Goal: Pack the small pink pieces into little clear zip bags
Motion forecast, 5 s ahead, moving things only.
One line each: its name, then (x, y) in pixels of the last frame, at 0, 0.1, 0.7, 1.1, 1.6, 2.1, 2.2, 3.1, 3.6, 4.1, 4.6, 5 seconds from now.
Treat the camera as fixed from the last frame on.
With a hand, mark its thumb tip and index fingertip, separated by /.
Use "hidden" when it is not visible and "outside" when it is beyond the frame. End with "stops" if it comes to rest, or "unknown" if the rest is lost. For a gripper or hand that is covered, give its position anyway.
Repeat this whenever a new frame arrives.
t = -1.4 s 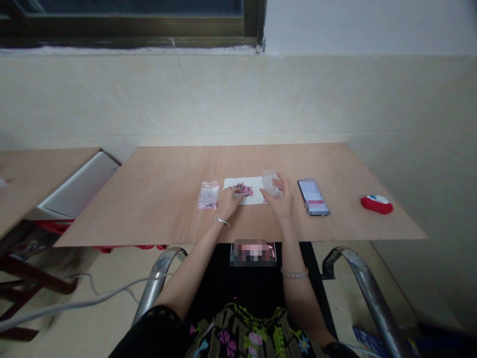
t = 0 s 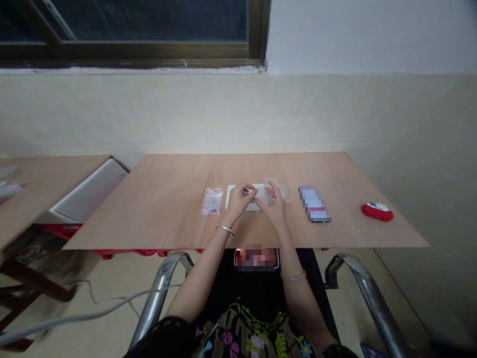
small clear zip bag: (265, 196) (264, 196) (265, 196) (265, 196) (273, 192) (272, 192) (272, 192) (274, 191) (273, 192) (270, 193) (264, 196) (269, 193)
small pink piece: hidden hidden hidden hidden hidden hidden hidden hidden hidden (246, 191) (258, 190) hidden
left hand: (256, 190)/(256, 191) (257, 191)/(257, 192) (258, 192)/(258, 193) (258, 194)/(260, 194) (246, 201)/(246, 199) (246, 199)/(247, 198) (246, 195)/(246, 196) (248, 187)/(249, 187) (242, 198)/(242, 196) (246, 189)/(245, 191) (258, 191)/(259, 188) (243, 199)/(246, 196)
right hand: (256, 198)/(268, 182) (257, 198)/(268, 182) (257, 199)/(266, 182) (257, 199)/(266, 182) (265, 195)/(279, 181) (264, 196)/(277, 182) (263, 197)/(276, 182) (265, 196)/(279, 181) (265, 197)/(278, 182) (261, 198)/(274, 183) (258, 200)/(269, 184) (260, 199)/(273, 184)

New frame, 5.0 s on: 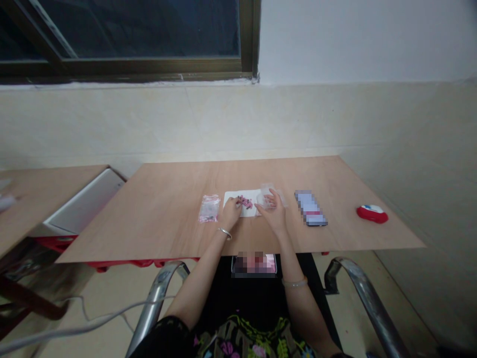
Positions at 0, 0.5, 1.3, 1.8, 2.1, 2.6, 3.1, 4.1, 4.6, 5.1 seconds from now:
small clear zip bag: (265, 199) (266, 199) (262, 203) (265, 200) (265, 201) (262, 202) (263, 205) (259, 238) (257, 216) (256, 210)
small pink piece: hidden hidden hidden hidden (245, 203) (258, 197) hidden hidden hidden hidden
left hand: (241, 206)/(243, 203) (244, 204)/(243, 202) (259, 197)/(258, 196) (247, 208)/(247, 207) (247, 209)/(246, 208) (256, 200)/(255, 200) (259, 202)/(258, 203) (260, 255)/(267, 234) (253, 214)/(258, 215) (251, 206)/(250, 201)
right hand: (257, 205)/(269, 190) (258, 205)/(270, 190) (256, 206)/(266, 191) (257, 205)/(269, 191) (257, 205)/(268, 191) (254, 207)/(265, 191) (256, 207)/(266, 191) (267, 202)/(266, 199) (258, 208)/(256, 205) (266, 200)/(265, 202)

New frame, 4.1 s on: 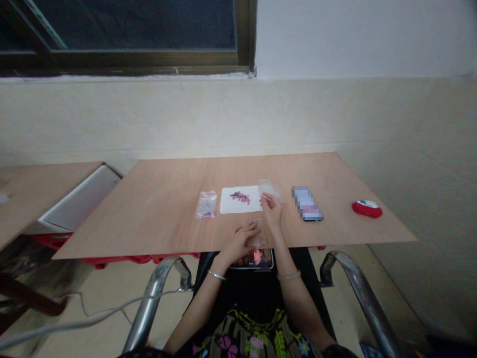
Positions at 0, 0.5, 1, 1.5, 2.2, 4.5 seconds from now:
small clear zip bag: (256, 234) (253, 211) (253, 206) (249, 205) (249, 209) (207, 209)
left hand: (256, 249)/(263, 229) (250, 210)/(255, 211) (247, 202)/(246, 197) (242, 200)/(242, 199) (244, 200)/(243, 198) (203, 207)/(194, 199)
right hand: (264, 197)/(263, 195) (255, 204)/(253, 201) (262, 196)/(261, 197) (257, 197)/(256, 197) (252, 201)/(249, 200) unknown

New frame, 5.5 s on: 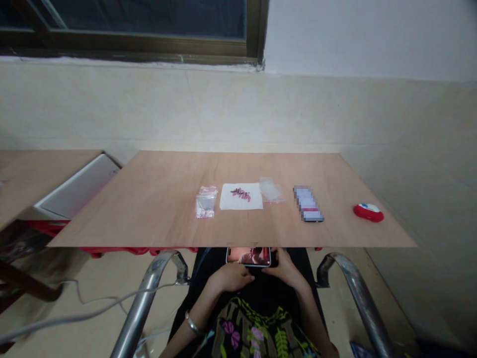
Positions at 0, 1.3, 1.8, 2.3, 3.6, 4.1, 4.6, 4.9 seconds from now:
left hand: (253, 278)/(246, 288) (218, 259)/(218, 260) (212, 262)/(220, 252) (213, 259)/(212, 265) (224, 262)/(229, 252) (224, 252)/(223, 256) unknown
right hand: (263, 270)/(269, 249) (269, 269)/(267, 248) (267, 280)/(265, 250) (268, 279)/(267, 246) (270, 279)/(265, 248) (277, 257)/(273, 257) (276, 207)/(270, 199) (275, 207)/(271, 200)

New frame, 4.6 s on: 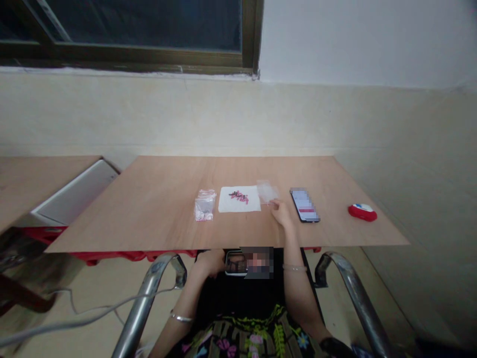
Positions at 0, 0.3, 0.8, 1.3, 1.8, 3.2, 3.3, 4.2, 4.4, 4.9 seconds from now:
small clear zip bag: hidden hidden hidden hidden (271, 196) (268, 195) (266, 195) (250, 193) stops

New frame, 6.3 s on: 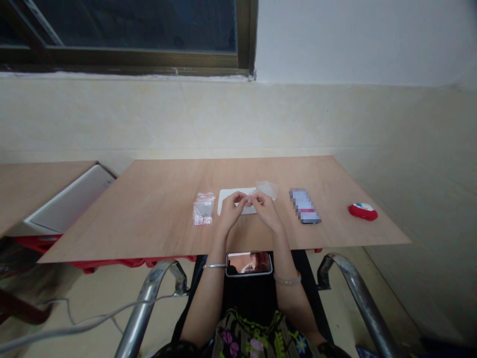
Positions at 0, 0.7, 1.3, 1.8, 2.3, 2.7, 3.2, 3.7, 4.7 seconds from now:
small clear zip bag: (250, 204) (248, 199) (248, 202) (247, 204) (264, 193) (262, 194) (255, 199) (260, 196) (251, 198)
small pink piece: hidden hidden hidden hidden hidden (243, 203) (252, 192) hidden hidden
left hand: (248, 198)/(249, 200) (237, 200)/(247, 199) (242, 200)/(250, 199) (240, 203)/(247, 197) (247, 207)/(245, 204) (243, 203)/(243, 204) (252, 192)/(251, 193) (231, 203)/(231, 200) (241, 189)/(241, 190)
right hand: (251, 198)/(248, 205) (245, 203)/(247, 183) (244, 203)/(242, 188) (241, 210)/(239, 192) (258, 196)/(267, 184) (255, 199)/(263, 186) (246, 202)/(252, 190) (252, 198)/(259, 189) (247, 200)/(254, 190)

